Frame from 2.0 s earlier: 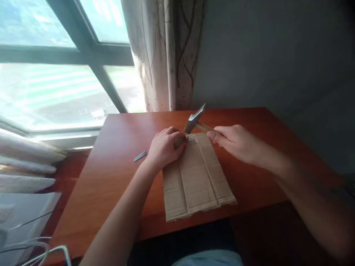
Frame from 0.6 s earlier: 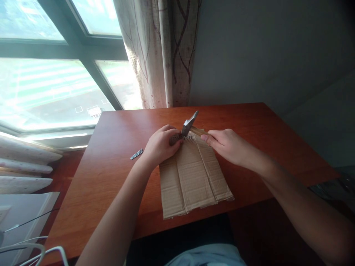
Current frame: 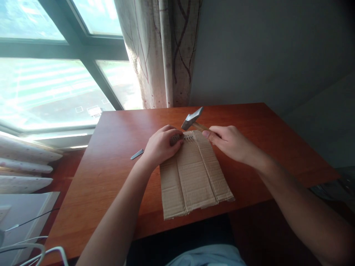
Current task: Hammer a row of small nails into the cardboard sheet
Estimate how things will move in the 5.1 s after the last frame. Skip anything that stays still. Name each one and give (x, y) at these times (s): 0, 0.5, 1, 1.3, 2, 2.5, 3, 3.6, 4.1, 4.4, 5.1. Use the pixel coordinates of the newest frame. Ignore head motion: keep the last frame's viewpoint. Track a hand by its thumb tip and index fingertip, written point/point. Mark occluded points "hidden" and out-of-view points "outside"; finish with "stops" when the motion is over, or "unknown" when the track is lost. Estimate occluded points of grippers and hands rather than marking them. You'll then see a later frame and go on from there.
hammer with wooden handle: (201, 128) (246, 103) (248, 110) (243, 109) (250, 109) (249, 109) (251, 110) stops
small metal nail: hidden hidden hidden hidden hidden hidden (147, 140) (180, 134) stops
left hand: (181, 141)/(184, 136) (180, 141)/(183, 136) (180, 142)/(183, 136) (167, 130)/(166, 125) (138, 155)/(136, 157) (138, 155)/(137, 158) (147, 142)/(145, 141) (179, 137)/(179, 136) stops
right hand: (202, 133)/(219, 143) (230, 103)/(234, 122) (234, 109)/(233, 128) (227, 110)/(229, 129) (236, 109)/(234, 130) (234, 110)/(233, 131) stops

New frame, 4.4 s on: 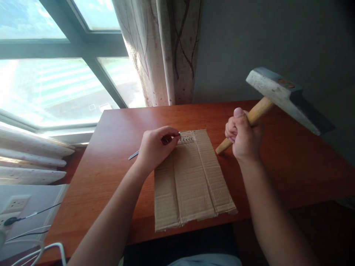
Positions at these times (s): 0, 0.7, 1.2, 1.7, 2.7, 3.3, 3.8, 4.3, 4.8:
hammer with wooden handle: (262, 106) (262, 106) (261, 107) (262, 107) (261, 107) (240, 117) (203, 125) (201, 121) (197, 128)
right hand: (240, 109)/(240, 132) (239, 109)/(241, 132) (239, 109)/(241, 132) (240, 109)/(241, 132) (239, 108)/(241, 131) (223, 121)/(233, 138) (204, 134)/(227, 143) (202, 130)/(225, 140) (198, 136)/(220, 145)

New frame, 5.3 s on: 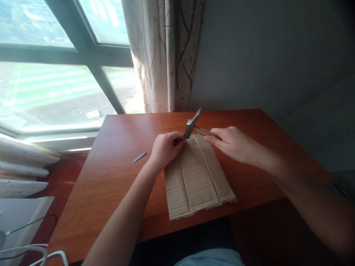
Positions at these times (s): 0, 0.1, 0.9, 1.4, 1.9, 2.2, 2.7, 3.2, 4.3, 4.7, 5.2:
hammer with wooden handle: (202, 131) (202, 130) (202, 130) (198, 135) (200, 131) (231, 118) (248, 118) (249, 117) (254, 113) stops
small metal nail: hidden hidden hidden hidden hidden hidden hidden hidden hidden (157, 145) (182, 136)
left hand: (183, 142)/(185, 142) (183, 142)/(185, 142) (182, 145)/(183, 139) (182, 145)/(182, 140) (182, 146)/(181, 139) (182, 145)/(181, 139) (181, 145)/(181, 139) (172, 133)/(171, 125) (143, 156)/(139, 161) (155, 148)/(154, 146) (181, 138)/(179, 137)
right hand: (203, 138)/(220, 146) (203, 137)/(221, 145) (204, 136)/(220, 144) (200, 141)/(215, 148) (202, 138)/(217, 145) (218, 122)/(229, 133) (233, 114)/(236, 132) (234, 117)/(237, 132) (239, 114)/(240, 131) (241, 114)/(240, 130) (237, 115)/(239, 131)

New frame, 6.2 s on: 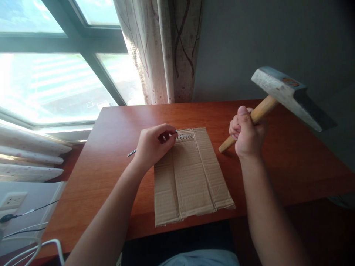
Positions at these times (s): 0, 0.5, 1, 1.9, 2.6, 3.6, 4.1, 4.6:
hammer with wooden handle: (266, 105) (273, 105) (267, 106) (197, 120) (196, 122) (197, 125) (193, 130) (192, 131)
right hand: (243, 106)/(245, 126) (250, 105)/(249, 126) (243, 106)/(245, 127) (196, 129)/(219, 140) (196, 131)/(216, 142) (198, 133)/(217, 143) (194, 136)/(211, 146) (194, 138)/(208, 147)

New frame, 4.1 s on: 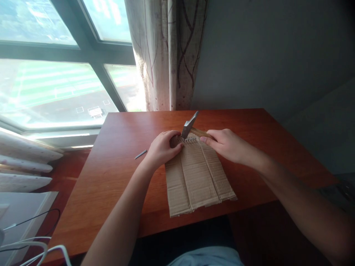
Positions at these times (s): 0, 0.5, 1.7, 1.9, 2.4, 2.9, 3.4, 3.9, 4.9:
hammer with wooden handle: (199, 133) (197, 134) (248, 115) (248, 115) (251, 117) (254, 118) (254, 118) (258, 116) (264, 116)
small metal nail: hidden hidden hidden hidden hidden hidden hidden (176, 132) (182, 138)
left hand: (181, 145)/(183, 136) (181, 145)/(183, 137) (181, 143)/(180, 133) (167, 131)/(165, 124) (142, 152)/(141, 153) (143, 152)/(140, 156) (143, 151)/(140, 155) (174, 135)/(172, 133) (179, 139)/(179, 139)
right hand: (200, 138)/(214, 147) (199, 140)/(211, 148) (233, 114)/(235, 130) (232, 115)/(236, 132) (237, 116)/(238, 134) (239, 117)/(240, 135) (238, 117)/(240, 135) (240, 116)/(242, 134) (244, 115)/(247, 133)

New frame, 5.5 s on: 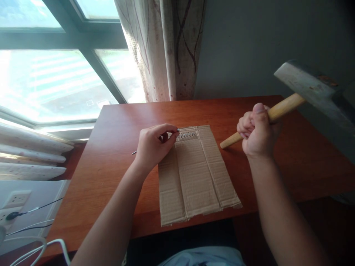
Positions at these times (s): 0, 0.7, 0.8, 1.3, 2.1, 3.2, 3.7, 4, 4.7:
hammer with wooden handle: (288, 104) (288, 104) (288, 104) (287, 106) (290, 109) (293, 109) (293, 108) (292, 108) (259, 105)
right hand: (257, 104)/(259, 127) (259, 104)/(260, 127) (259, 104)/(260, 127) (256, 105)/(259, 128) (261, 107)/(259, 131) (265, 106)/(262, 131) (265, 106)/(262, 130) (262, 106)/(261, 130) (237, 105)/(242, 127)

